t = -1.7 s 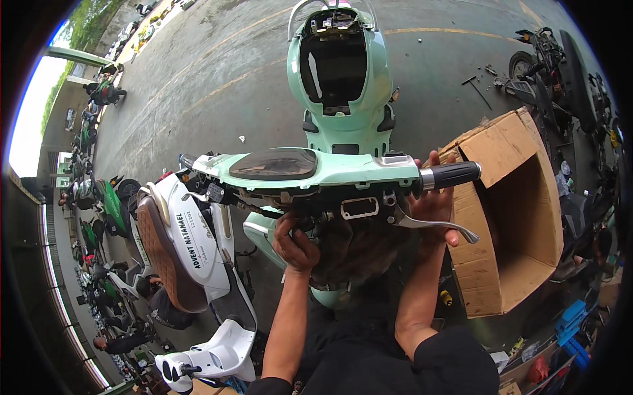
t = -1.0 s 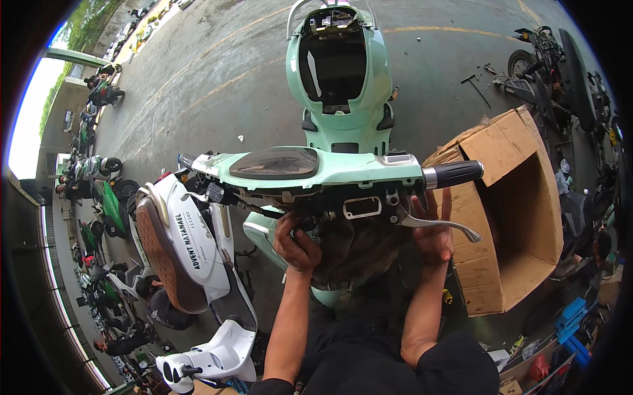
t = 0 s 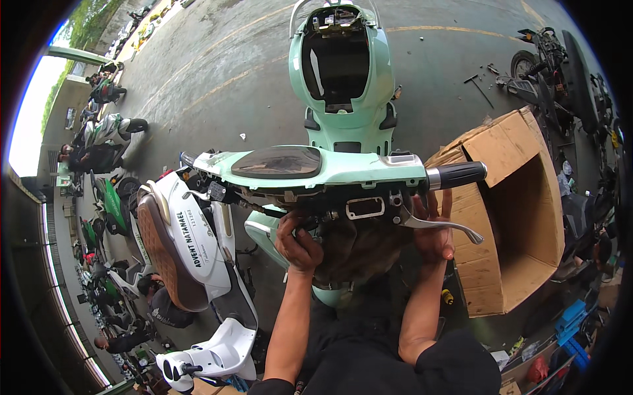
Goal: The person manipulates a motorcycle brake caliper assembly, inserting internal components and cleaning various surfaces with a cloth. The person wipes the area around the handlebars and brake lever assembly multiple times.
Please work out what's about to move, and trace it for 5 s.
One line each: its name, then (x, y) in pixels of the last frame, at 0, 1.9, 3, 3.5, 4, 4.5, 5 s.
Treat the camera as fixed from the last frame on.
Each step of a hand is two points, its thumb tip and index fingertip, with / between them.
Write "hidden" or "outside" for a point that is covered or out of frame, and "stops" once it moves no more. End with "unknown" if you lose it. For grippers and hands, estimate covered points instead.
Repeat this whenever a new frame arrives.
silver brake lever: (440, 224) (437, 223) (439, 223) (438, 222) (440, 205) (439, 223) (440, 217)
right hand: (448, 259)/(445, 180) (466, 221)/(469, 159) (463, 227)/(468, 166) (460, 230)/(459, 165) (461, 205)/(457, 164) (460, 241)/(459, 174) (458, 223)/(454, 164)

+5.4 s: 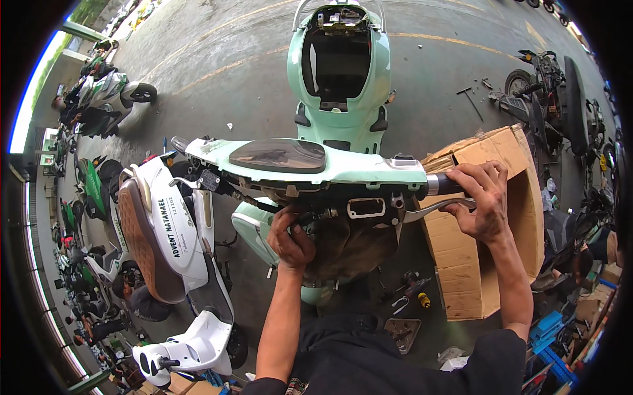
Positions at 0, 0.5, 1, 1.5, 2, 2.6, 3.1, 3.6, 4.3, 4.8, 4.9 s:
silver brake lever: (435, 206) (428, 227) (436, 204) (431, 227) (436, 205) (431, 223) (433, 220) (432, 224) (429, 227) (435, 213) (436, 205)
right hand: (450, 210)/(452, 172) (445, 239)/(454, 176) (447, 210)/(453, 174) (440, 240)/(450, 176) (446, 210)/(452, 174) (448, 227)/(449, 176) (449, 224)/(452, 174) (448, 230)/(451, 175) (447, 235)/(450, 175) (447, 218)/(448, 175) (449, 207)/(450, 175)

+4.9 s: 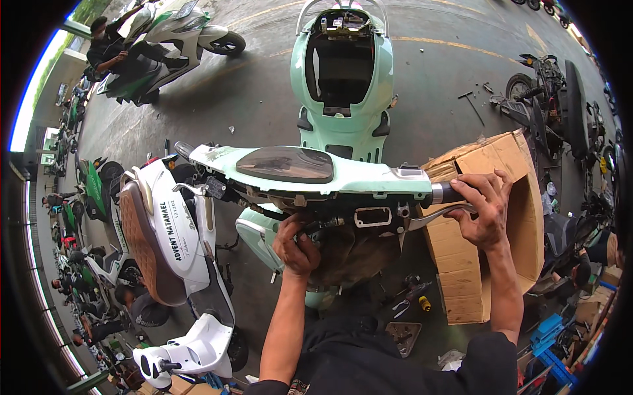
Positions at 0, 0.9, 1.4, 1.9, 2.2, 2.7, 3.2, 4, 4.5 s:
silver brake lever: (439, 212) (435, 229) (434, 232) (433, 233) (440, 213) (433, 235) (440, 215) (434, 233) (438, 212)
right hand: (452, 214)/(454, 183) (450, 233)/(454, 184) (451, 234)/(456, 183) (448, 238)/(453, 184) (450, 210)/(454, 183) (449, 241)/(455, 182) (451, 221)/(454, 184) (448, 239)/(454, 182) (451, 211)/(454, 185)

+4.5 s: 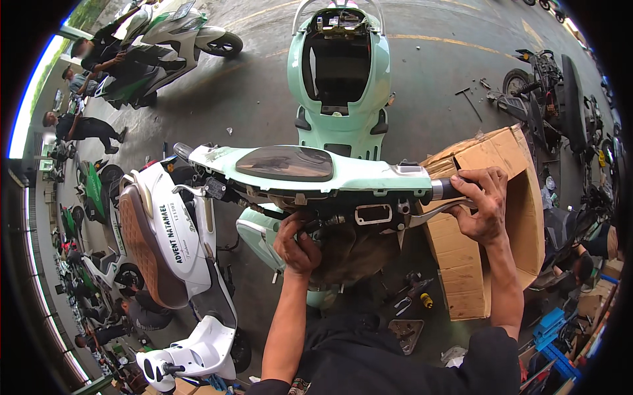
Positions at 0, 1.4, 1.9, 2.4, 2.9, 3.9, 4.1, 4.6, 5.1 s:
silver brake lever: (439, 208) (432, 230) (440, 207) (434, 229) (441, 206) (442, 207) (443, 208) (437, 228) (441, 210)
right hand: (453, 207)/(454, 181) (451, 235)/(454, 179) (448, 207)/(454, 181) (449, 236)/(455, 180) (449, 207)/(453, 181) (447, 209)/(453, 181) (449, 212)/(455, 182) (451, 232)/(453, 181) (449, 217)/(453, 177)

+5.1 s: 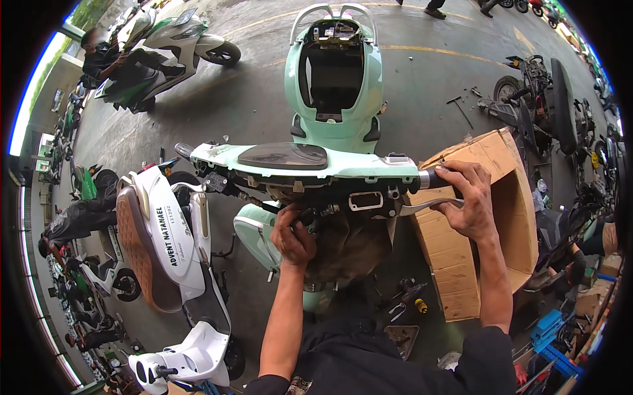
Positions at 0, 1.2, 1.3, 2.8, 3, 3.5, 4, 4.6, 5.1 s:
silver brake lever: (430, 203) (417, 207) (416, 207) (423, 207) (418, 209) (422, 208) (423, 209) (418, 205) (422, 211)
silver brake lever: (183, 186) (183, 186) (183, 186) (195, 180) (190, 178) (192, 183) (194, 182) (182, 188) (182, 188)
left hand: (297, 220)/(294, 209) (356, 198)/(355, 188) (357, 199)/(356, 188) (190, 181)/(202, 142) (188, 175)/(201, 140) (188, 184)/(204, 136) (190, 186)/(206, 136) (199, 181)/(194, 136) (299, 252)/(277, 236)
right hand: (439, 211)/(440, 171) (430, 216)/(434, 163) (430, 215)/(434, 163) (434, 220)/(437, 163) (434, 222)/(435, 163) (435, 222)/(437, 163) (435, 221)/(438, 162) (435, 210)/(435, 162) (437, 225)/(435, 165)

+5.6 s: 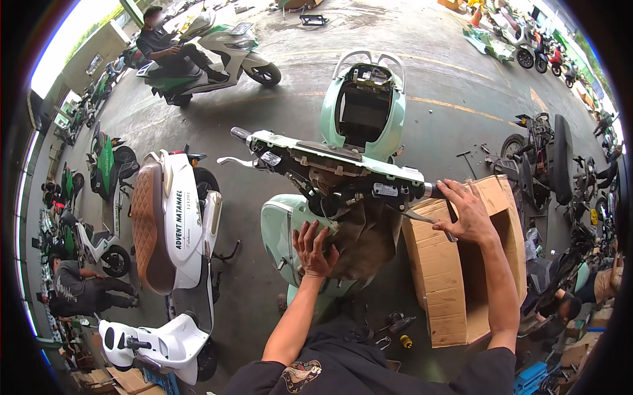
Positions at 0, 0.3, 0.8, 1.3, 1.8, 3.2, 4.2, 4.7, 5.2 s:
silver brake lever: (426, 219) (434, 205) (424, 217) (423, 219) (424, 218) (429, 204) (429, 205) (426, 208) (426, 213)
dirty brown cloth: (364, 244) (364, 244) (364, 244) (364, 244) (364, 244) (359, 244) (356, 241) (353, 240) (263, 303)

